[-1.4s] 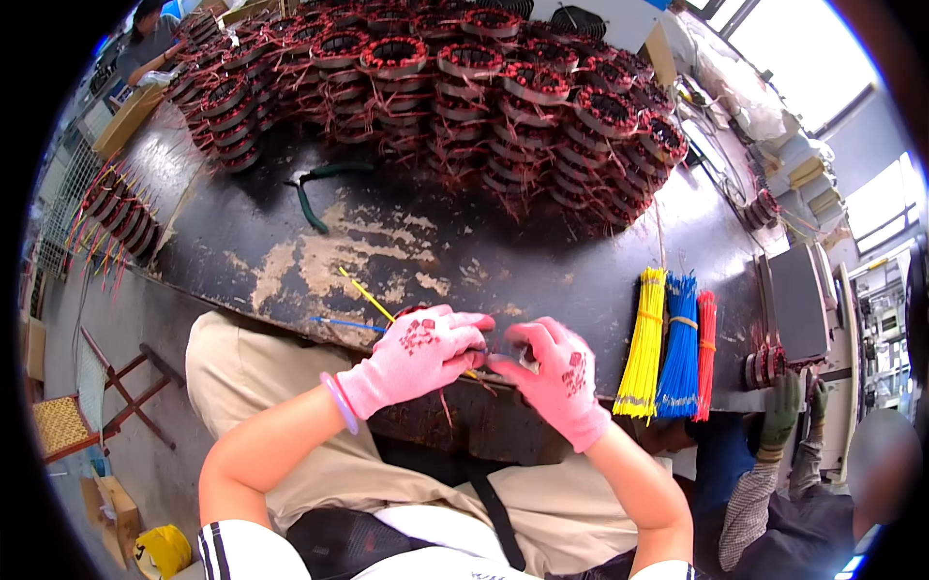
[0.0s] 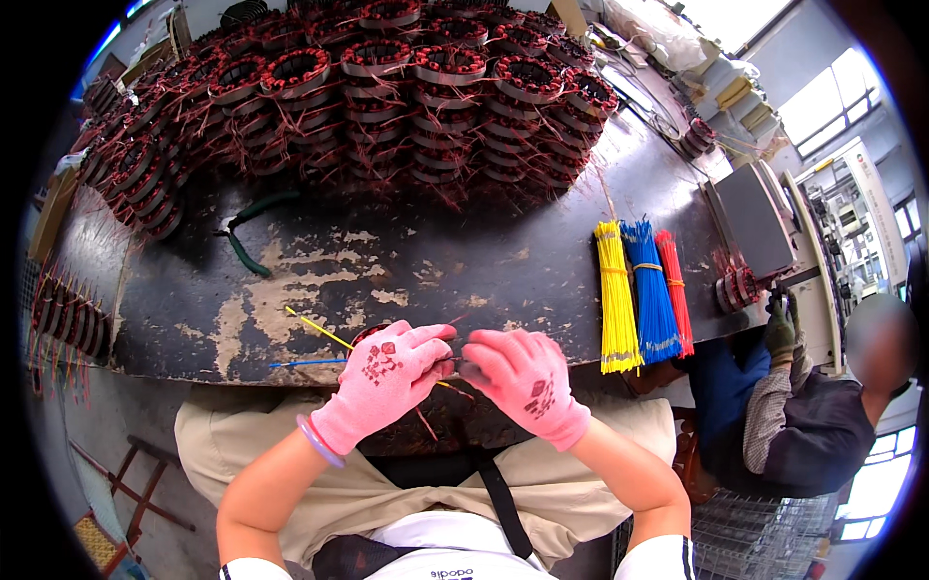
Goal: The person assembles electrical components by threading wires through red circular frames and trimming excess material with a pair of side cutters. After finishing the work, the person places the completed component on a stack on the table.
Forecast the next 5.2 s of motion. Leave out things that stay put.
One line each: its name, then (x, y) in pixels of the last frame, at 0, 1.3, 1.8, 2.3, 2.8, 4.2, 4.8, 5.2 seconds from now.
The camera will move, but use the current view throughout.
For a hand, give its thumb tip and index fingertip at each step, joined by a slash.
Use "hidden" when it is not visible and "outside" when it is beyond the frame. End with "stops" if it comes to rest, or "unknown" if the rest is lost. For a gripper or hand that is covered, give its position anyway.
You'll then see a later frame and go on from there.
red wound stator ring: (377, 348) (393, 362) (391, 370) (389, 361) (389, 364) (390, 359) (403, 370) (403, 370)
red lead wire: hidden hidden hidden (686, 301) hidden (684, 326) (438, 301) (396, 326)
blue lead wire: (331, 361) (410, 351) (401, 347) (389, 345) (388, 345) (397, 343) (322, 349) (322, 349)
left hand: (443, 369)/(442, 357) (403, 342)/(416, 319) (399, 336)/(400, 301) (377, 359)/(380, 330) (379, 359)/(384, 331) (378, 362)/(383, 343) (422, 379)/(430, 352) (405, 331)/(405, 309)
right hand: (469, 374)/(470, 350) (455, 354)/(460, 347) (679, 338)/(679, 355) (685, 314)/(696, 323) (659, 299)/(675, 294) (696, 358)/(698, 360) (533, 345)/(526, 342) (449, 342)/(455, 341)

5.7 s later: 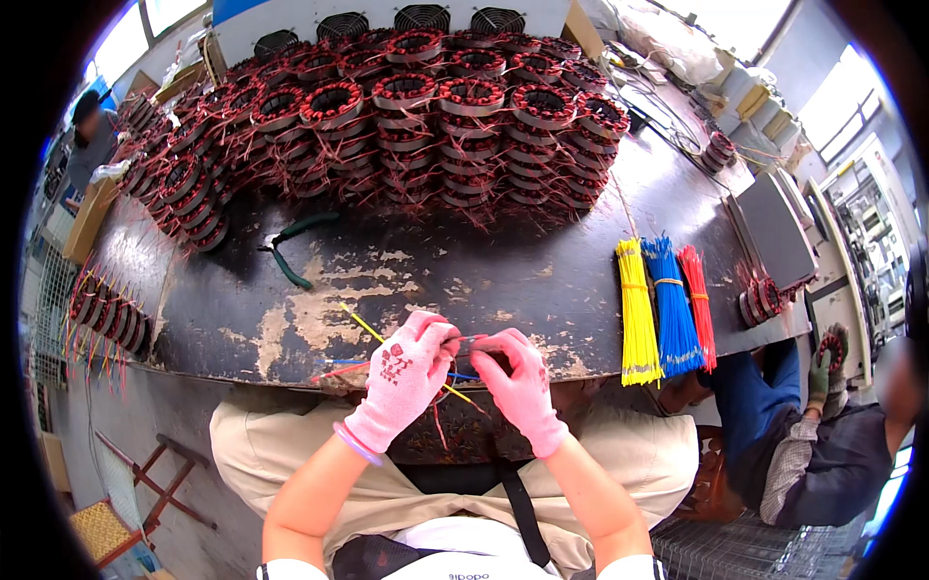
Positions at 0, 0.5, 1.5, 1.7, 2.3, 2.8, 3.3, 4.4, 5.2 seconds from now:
left hand: (446, 352)/(452, 337) (455, 357)/(459, 348) (463, 366)/(462, 358) (463, 366)/(462, 357) (457, 365)/(462, 357) (465, 368)/(465, 361) (464, 366)/(466, 360) (452, 372)/(456, 366) (454, 371)/(457, 363)
right hand: (475, 357)/(475, 346) (485, 350)/(482, 338) (473, 365)/(470, 374) (485, 373)/(482, 347) (489, 371)/(488, 342) (493, 364)/(493, 351) (486, 360)/(488, 337) (549, 386)/(565, 390) (487, 378)/(483, 362)

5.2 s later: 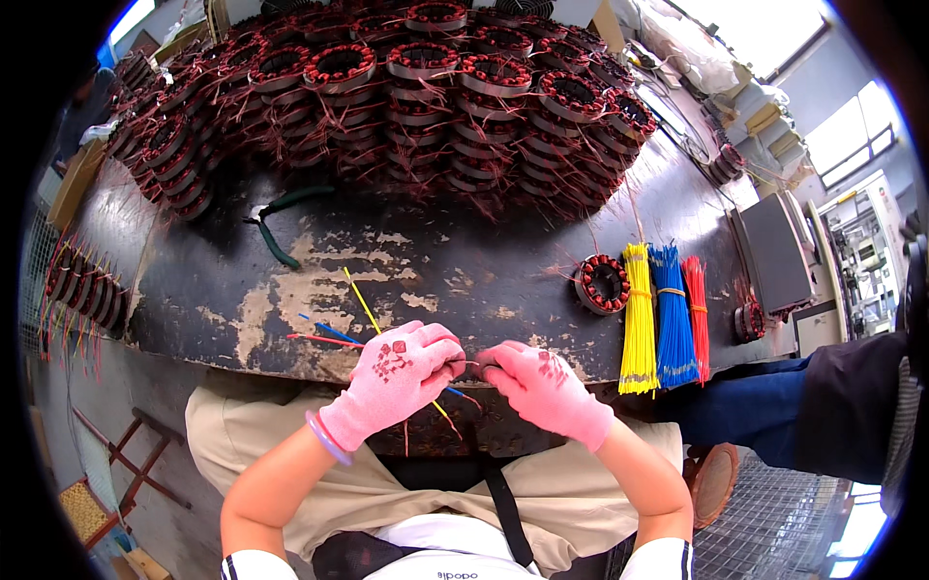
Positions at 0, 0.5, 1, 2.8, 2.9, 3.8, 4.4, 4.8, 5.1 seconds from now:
green-handled side cutters: (274, 222) (274, 222) (274, 222) (480, 337) (479, 345) (465, 349) stops
red lead wire: (343, 342) (341, 340) (338, 340) (386, 300) (377, 300) (379, 299) (383, 292) stops
blue lead wire: (340, 333) (340, 333) (340, 333) (376, 318) (373, 318) (376, 316) (388, 307) stops
left hand: (448, 369)/(452, 361) (450, 370)/(452, 364) (451, 363)/(450, 352) (369, 361)/(374, 282) stops
right hand: (483, 377)/(479, 360) (473, 359)/(469, 379) (476, 366)/(464, 345) (490, 354)/(461, 349) (488, 364)/(460, 359) (471, 345)/(449, 361) (474, 357)/(452, 373) (469, 349)/(449, 365) (470, 349)/(453, 365)

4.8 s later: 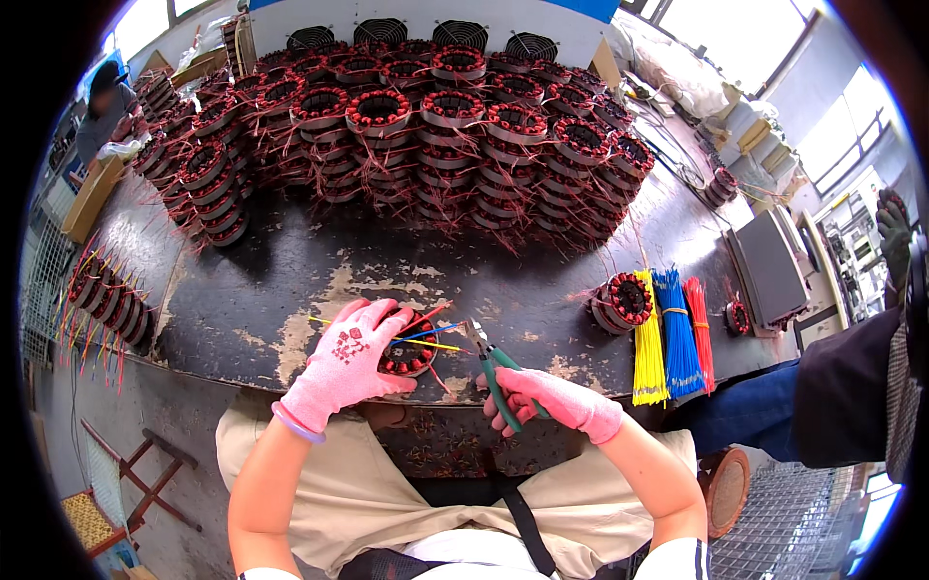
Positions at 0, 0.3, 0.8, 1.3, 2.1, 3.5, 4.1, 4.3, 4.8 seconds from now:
red wound stator ring: (406, 345) (407, 345) (406, 344) (406, 346) (404, 347) (364, 345) (237, 349) (240, 351) (186, 354)
green-handled side cutters: (496, 365) (498, 366) (505, 355) (511, 379) (502, 364) (500, 302) (301, 256) stops
red lead wire: (418, 320) (420, 320) (413, 316) (409, 315) (399, 310) (350, 309) (229, 324) (232, 325) (176, 328)
blue lead wire: (425, 333) (424, 335) (422, 328) (419, 326) (410, 323) (364, 317) (239, 331) (242, 328) (187, 336)
left hand: (406, 385)/(405, 310) (405, 384)/(406, 311) (411, 384)/(399, 312) (414, 382)/(390, 314) (423, 379)/(384, 323) (383, 371)/(339, 327) (253, 371)/(220, 330) (255, 373)/(218, 332) (213, 369)/(173, 326)
right hand: (500, 369)/(479, 387) (501, 369)/(482, 387) (509, 357)/(487, 373) (516, 383)/(493, 402) (504, 358)/(482, 381) (507, 327)/(534, 282) (312, 300)/(320, 255) (410, 421)/(384, 372) (453, 348)/(442, 306)

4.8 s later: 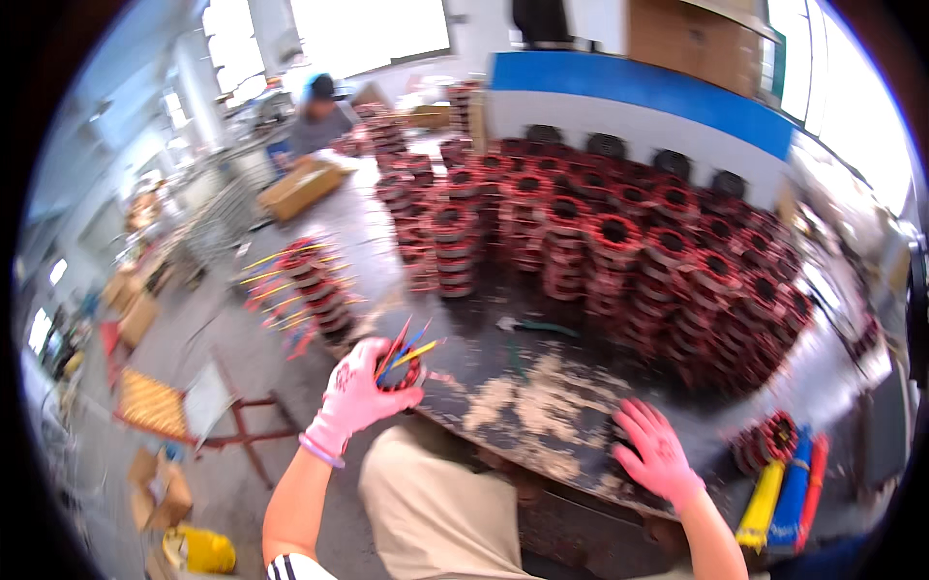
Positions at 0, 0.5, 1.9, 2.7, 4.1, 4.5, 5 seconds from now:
red wound stator ring: (395, 368) (300, 239) (303, 248) (303, 246) (318, 261) stops
red wound stator ring: (780, 434) (780, 434) (780, 434) (780, 434) (778, 425) (663, 460) (651, 468)
left hand: (415, 390)/(392, 342) (312, 246)/(287, 226) (320, 239)/(289, 232) (319, 247)/(288, 229) (583, 507)/(605, 474) (634, 514)/(661, 483) (633, 492)/(651, 473)
right hand: (620, 449)/(624, 412) (614, 469)/(618, 432) (612, 469)/(616, 434) unknown

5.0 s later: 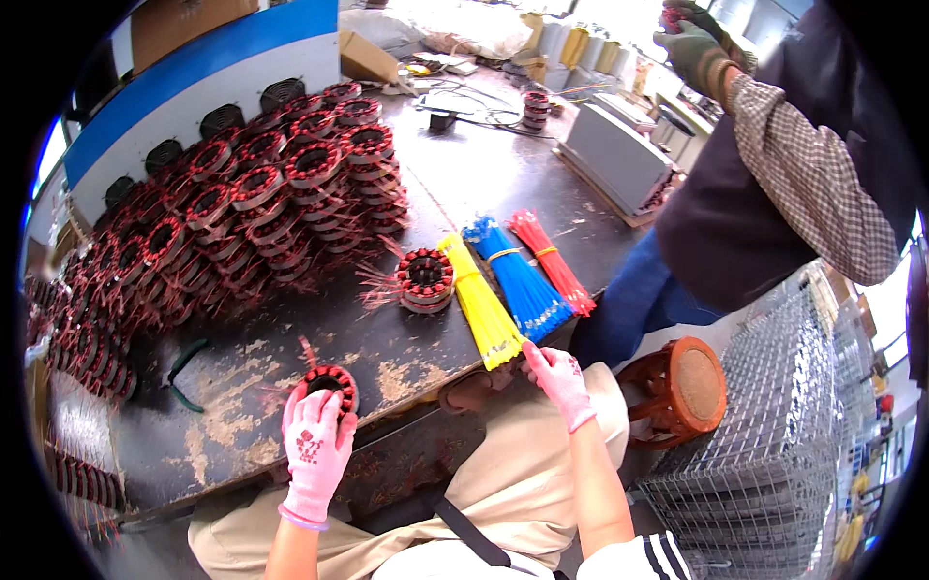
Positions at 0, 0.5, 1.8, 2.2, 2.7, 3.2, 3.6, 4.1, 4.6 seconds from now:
red wound stator ring: (328, 394) (293, 418) (301, 438) (283, 430) stops
yellow lead wire: (496, 307) (290, 423) (276, 431) stops
left hand: (344, 421)/(337, 397) (341, 470)/(342, 460) (320, 414)/(316, 400) (333, 419)/(329, 406) (339, 418)/(334, 407) stops
right hand: (527, 349)/(533, 369) (402, 495)/(417, 496) (355, 411)/(349, 405) (349, 405)/(344, 397) (344, 397)/(342, 393) (352, 412)/(342, 380) (355, 412)/(359, 416) (356, 407)/(356, 392) (360, 411)/(362, 405)

